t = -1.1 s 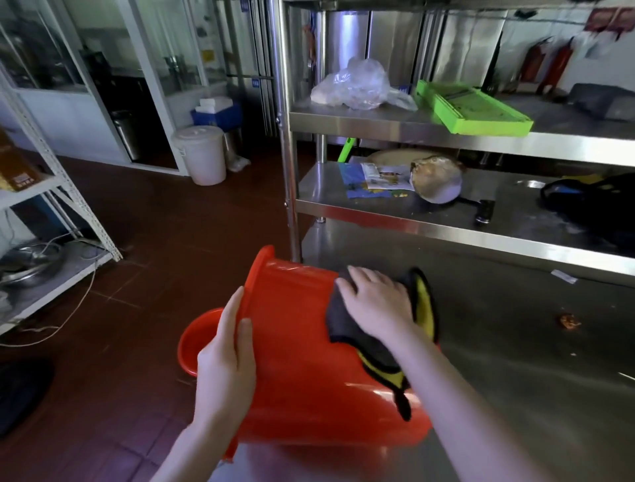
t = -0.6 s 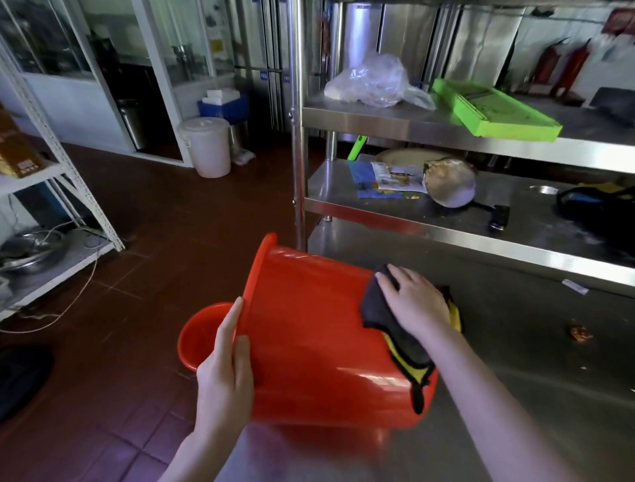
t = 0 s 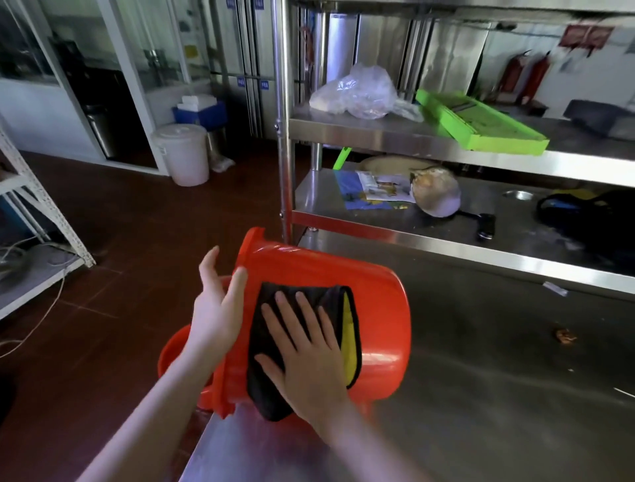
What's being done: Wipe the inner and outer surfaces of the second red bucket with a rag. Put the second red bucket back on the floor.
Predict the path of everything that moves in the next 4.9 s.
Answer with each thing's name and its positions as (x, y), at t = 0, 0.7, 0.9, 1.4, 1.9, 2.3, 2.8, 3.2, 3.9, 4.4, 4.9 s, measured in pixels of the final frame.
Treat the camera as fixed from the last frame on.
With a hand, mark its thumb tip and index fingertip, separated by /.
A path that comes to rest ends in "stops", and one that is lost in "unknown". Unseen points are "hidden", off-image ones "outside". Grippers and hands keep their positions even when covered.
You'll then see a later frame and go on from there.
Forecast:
red plastic bucket: (310, 326) (329, 291) (331, 288) (331, 290) (331, 297) (329, 295) (309, 297) (252, 294) (232, 340) (155, 349) outside
gray and yellow rag: (303, 343) (322, 269) (330, 314) (400, 288) (324, 294) (376, 280) (386, 338) (376, 392) (365, 405) stops
left hand: (243, 265)/(220, 242) (274, 262)/(269, 236) (267, 264)/(264, 236) (272, 266)/(264, 237) (268, 264)/(268, 239) (267, 265)/(261, 239) (275, 281)/(262, 245) (252, 284)/(249, 237) (237, 420)/(222, 376) (31, 408)/outside outside
right hand: (262, 351)/(270, 306) (299, 227)/(307, 216) (297, 299)/(306, 263) (385, 244)/(385, 248) (290, 261)/(311, 236) (348, 236)/(358, 234) (360, 332)/(375, 296) (382, 362)/(372, 347) (310, 308)/(321, 305) (264, 322)/(263, 307) (89, 382)/(96, 359)

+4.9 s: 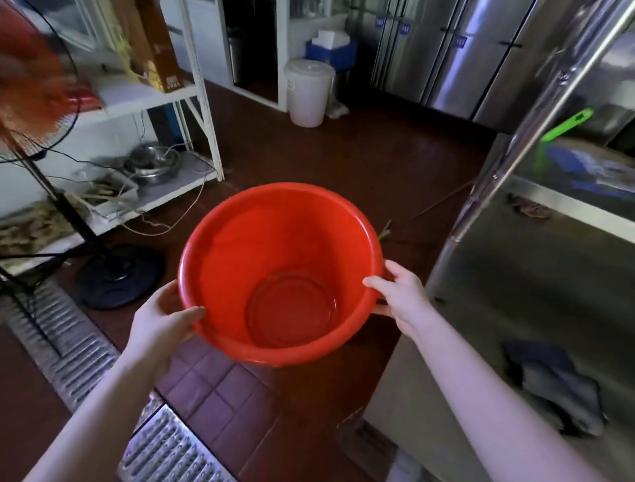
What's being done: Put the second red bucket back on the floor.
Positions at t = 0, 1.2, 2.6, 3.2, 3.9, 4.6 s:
red plastic bucket: (282, 273) (253, 353) (283, 358) (318, 370) stops
red plastic bucket: (321, 287) (321, 287) (321, 287) (321, 287) (327, 280) (360, 288)
left hand: (203, 311)/(192, 279) (216, 366)/(202, 360) (263, 366)/(255, 363) (290, 369)/(283, 361) (306, 298)/(301, 294) (334, 305)/(334, 296)
right hand: (362, 282)/(363, 265) (295, 338)/(297, 331) (315, 367)/(317, 365) (343, 377)/(348, 376) (332, 310)/(337, 305) (362, 326)/(368, 320)

